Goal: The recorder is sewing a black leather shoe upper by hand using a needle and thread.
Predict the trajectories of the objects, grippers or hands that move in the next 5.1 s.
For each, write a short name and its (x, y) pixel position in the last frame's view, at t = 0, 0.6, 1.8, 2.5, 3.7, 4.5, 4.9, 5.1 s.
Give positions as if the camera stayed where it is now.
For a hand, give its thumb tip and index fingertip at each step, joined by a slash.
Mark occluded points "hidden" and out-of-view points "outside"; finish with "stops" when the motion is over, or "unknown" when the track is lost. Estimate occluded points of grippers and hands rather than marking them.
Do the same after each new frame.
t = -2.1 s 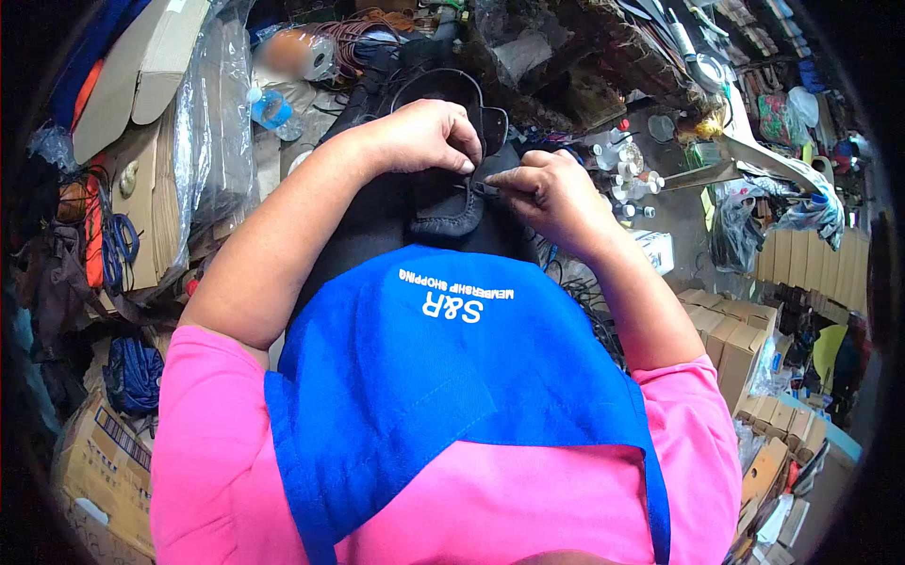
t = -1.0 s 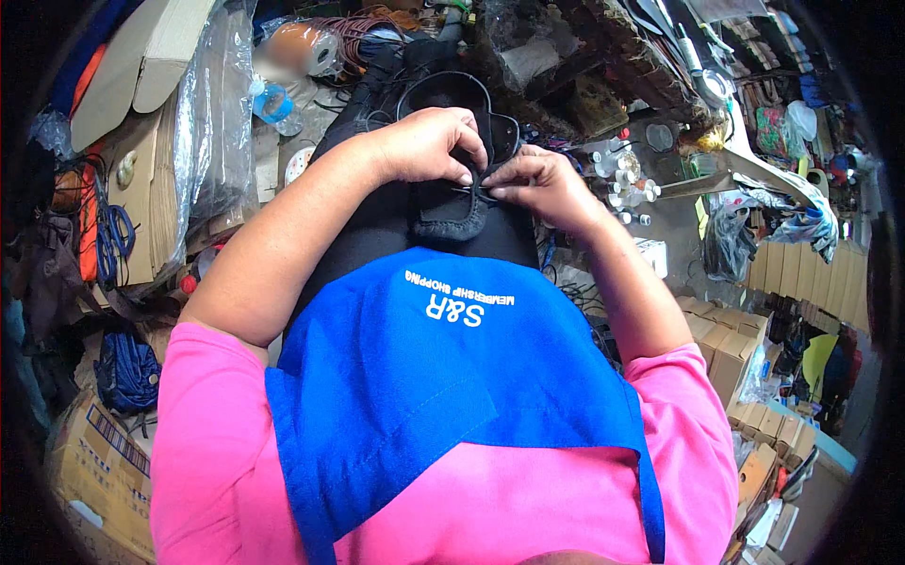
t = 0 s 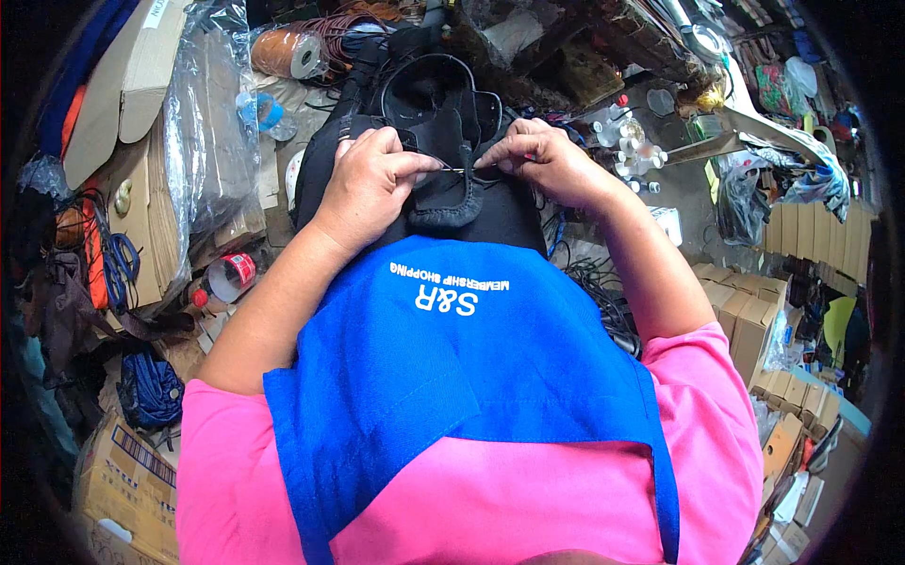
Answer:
black leather shoe upper: (443, 141) (443, 141) (442, 131) (446, 128) (437, 135) (445, 142) (448, 172) (446, 171)
sewing needle: (464, 169) (467, 169) (454, 172) hidden hidden (449, 139) (466, 149) (464, 148)
sewing needle: (450, 169) (454, 169) (470, 171) (512, 183) (569, 137) (500, 140) (482, 156) (477, 162)
black thread: (484, 179) (484, 179) (474, 183) (491, 175) (408, 174) (494, 163) (477, 164) (474, 167)
left hand: (414, 177)/(433, 165) (421, 178)/(436, 169) (449, 180)/(446, 167) (448, 171)/(443, 161) (303, 201)/(306, 197) (446, 161)/(454, 124) (456, 164)/(458, 147) (460, 163)/(461, 150)
right hand: (519, 172)/(481, 166) (502, 176)/(479, 166) (475, 175)/(476, 168) (517, 191)/(516, 182) (581, 149)/(577, 139) (523, 154)/(514, 137) (504, 160)/(493, 150) (495, 165)/(484, 155)

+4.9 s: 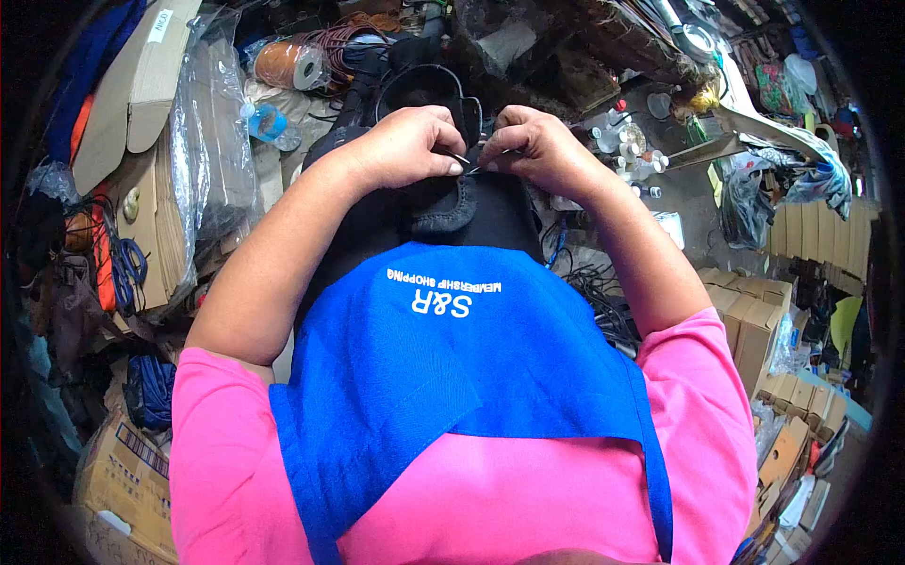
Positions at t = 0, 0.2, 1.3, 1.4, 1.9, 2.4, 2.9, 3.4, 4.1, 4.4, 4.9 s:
black leather shoe upper: (444, 181) (442, 180) (436, 182) (439, 148) (426, 147) (426, 147) (426, 147) (429, 157) (451, 152) (444, 177) (443, 178)
sewing needle: (461, 158) (459, 157) (448, 142) (435, 154) hidden hidden hidden hidden hidden (483, 178) (481, 171)
black thread: (472, 172) (469, 176) hidden hidden (476, 177) (480, 178) (433, 169) (422, 182) (490, 191) stops
left hand: (452, 173)/(454, 156) (455, 172)/(456, 159) (443, 169)/(451, 140) (436, 167)/(438, 123) (403, 193)/(396, 176) (356, 123)/(352, 157) (301, 122)/(320, 147) (413, 244)/(413, 213) (466, 169)/(467, 122) (457, 163)/(462, 140) (459, 168)/(466, 156)
right hand: (498, 168)/(487, 159) (489, 173)/(479, 163) (469, 178)/(470, 176) (473, 181)/(473, 173) (518, 170)/(526, 173) (503, 183)/(528, 187) (580, 139)/(551, 128) (448, 153)/(471, 117) (507, 214)/(527, 206) (519, 193)/(502, 175) (517, 185)/(495, 169)

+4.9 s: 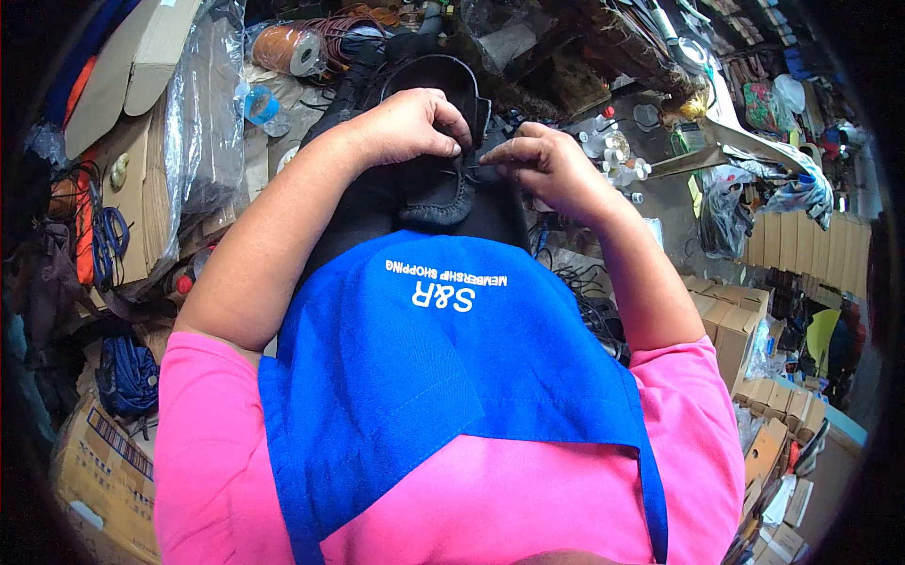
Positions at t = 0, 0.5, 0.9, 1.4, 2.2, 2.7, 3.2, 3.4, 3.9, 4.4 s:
black leather shoe upper: (438, 165) (438, 167) (437, 148) (433, 141) (437, 141) (433, 137) (436, 137) (435, 137) (435, 143) (432, 132)
sewing needle: (475, 161) (473, 165) (436, 170) (460, 167) (462, 169) (438, 174) stops
sewing needle: hidden hidden hidden (445, 164) (451, 170) (472, 169) (471, 167) (470, 167) (471, 167) (464, 169)
black thread: (482, 178) (480, 180) (475, 175) (468, 180) (473, 180) (469, 176) (466, 177) (465, 178) (439, 156) (461, 176)
left hand: (454, 156)/(461, 146) (450, 165)/(467, 148) (400, 131)/(430, 111) (407, 175)/(429, 163) (422, 174)/(439, 167) (422, 186)/(427, 167) (420, 167)/(423, 152) (420, 176)/(424, 163) (421, 131)/(419, 118) (434, 183)/(431, 170)
right hand: (510, 177)/(490, 160) (500, 178)/(482, 163) (487, 182)/(477, 166) (497, 193)/(471, 175) (491, 181)/(470, 167) (481, 178)/(468, 156) (480, 181)/(465, 165) stops

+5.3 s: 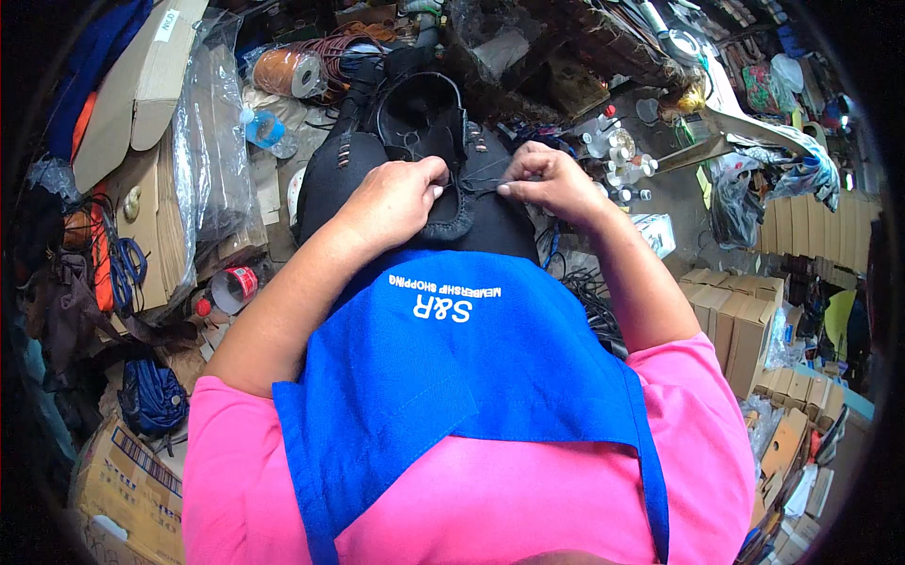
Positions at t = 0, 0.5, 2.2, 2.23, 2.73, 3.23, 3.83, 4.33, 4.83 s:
black leather shoe upper: (434, 148) (431, 149) (437, 167) (436, 166) (440, 156) (434, 189) (436, 192) (429, 191) (428, 156)
sewing needle: (502, 184) hidden (472, 176) (471, 178) (472, 175) (463, 182) (459, 184) (448, 187) (436, 190)
black thread: (482, 184) (484, 165) (470, 192) (469, 192) (470, 185) hidden hidden hidden (470, 198)
left hand: (435, 189)/(436, 181) (433, 191)/(434, 185) (439, 189)/(440, 131) (439, 188)/(442, 131) (443, 181)/(445, 144) (449, 187)/(456, 170) (438, 189)/(453, 175) (436, 184)/(440, 165) (422, 200)/(419, 173)
right hand: (503, 195)/(506, 189) (518, 122)/(516, 109) (489, 184)/(484, 172) (487, 184)/(482, 173) (490, 177)/(483, 166) (481, 185)/(472, 175) (482, 195)/(470, 185) (472, 197)/(468, 193) (498, 180)/(500, 183)

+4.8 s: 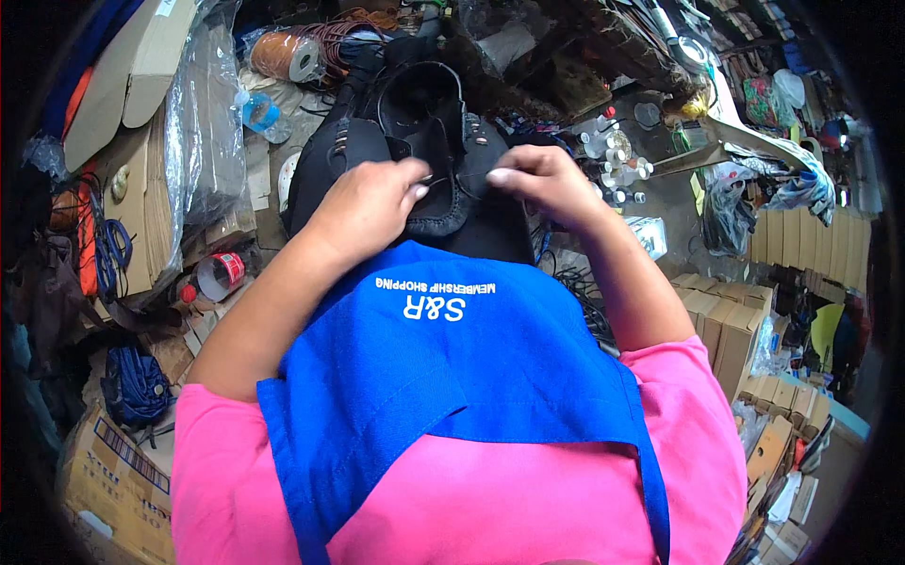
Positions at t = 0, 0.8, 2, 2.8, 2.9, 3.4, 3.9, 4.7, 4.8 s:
black leather shoe upper: (430, 145) (425, 147) (434, 165) (431, 165) (430, 163) (434, 172) stops
sewing needle: (436, 181) hidden hidden hidden (504, 182) (479, 179) (478, 181) (469, 183) (464, 184)
black thread: (470, 191) (426, 165) (466, 194) (467, 197) (478, 205) stops
left hand: (420, 190)/(419, 163) (322, 79)/(318, 124) (463, 147)/(461, 142) (461, 144)/(463, 135) (456, 147)/(462, 135) (447, 172)/(457, 154) (448, 171)/(455, 156) (450, 181)/(465, 155) (448, 180)/(462, 155)
right hand: (499, 175)/(500, 178) (506, 203)/(523, 208) (493, 220)/(515, 222) (506, 218)/(532, 221) (522, 209)/(542, 218) (513, 198)/(494, 177) (509, 195)/(492, 181) (482, 191)/(477, 179) (477, 195)/(477, 183)

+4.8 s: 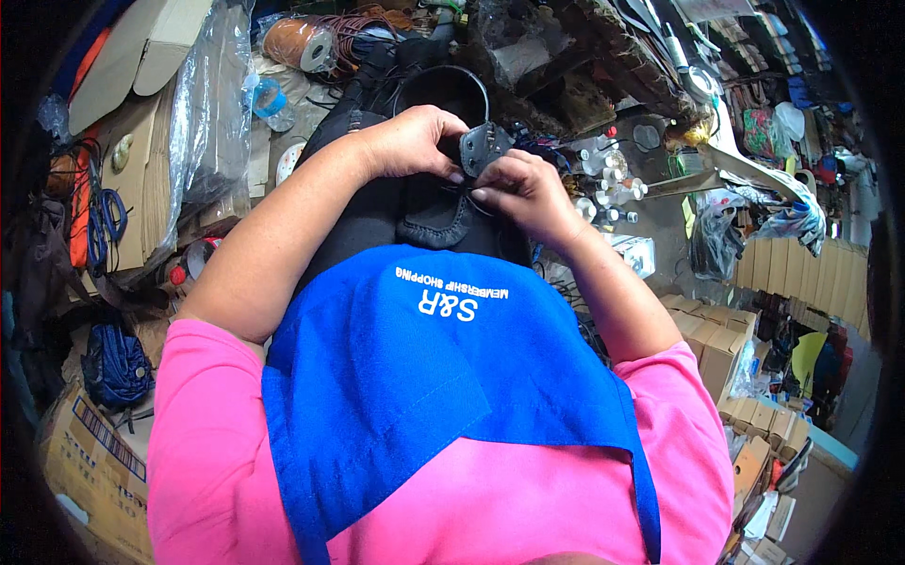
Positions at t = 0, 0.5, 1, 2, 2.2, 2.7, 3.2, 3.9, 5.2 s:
black leather shoe upper: (440, 179) (439, 155) (441, 157) (441, 155) (442, 154) (443, 152) (444, 154) (439, 147) (439, 130)
sewing needle: hidden hidden (450, 186) (452, 185) (458, 186) (472, 184) (486, 177) hidden (441, 171)
sewing needle: (470, 188) (452, 183) (465, 186) (465, 185) (461, 184) (451, 183) (440, 182) hidden hidden
black thread: (481, 209) (362, 148) (489, 217) (491, 219) (490, 215) (486, 210) (486, 205) (490, 193) (433, 181)
left hand: (454, 182)/(470, 159) (246, 124)/(264, 102) (411, 191)/(427, 182) (426, 188)/(438, 181) (423, 200)/(436, 189) (443, 191)/(439, 174) (425, 183)/(424, 175) (435, 183)/(439, 177) (418, 174)/(421, 163)
right hand: (481, 199)/(482, 187) (494, 218)/(474, 192) (507, 198)/(479, 184) (498, 199)/(475, 184) (497, 203)/(477, 181) (479, 194)/(469, 176) (492, 185)/(501, 180) (534, 168)/(539, 168) (453, 182)/(448, 170)

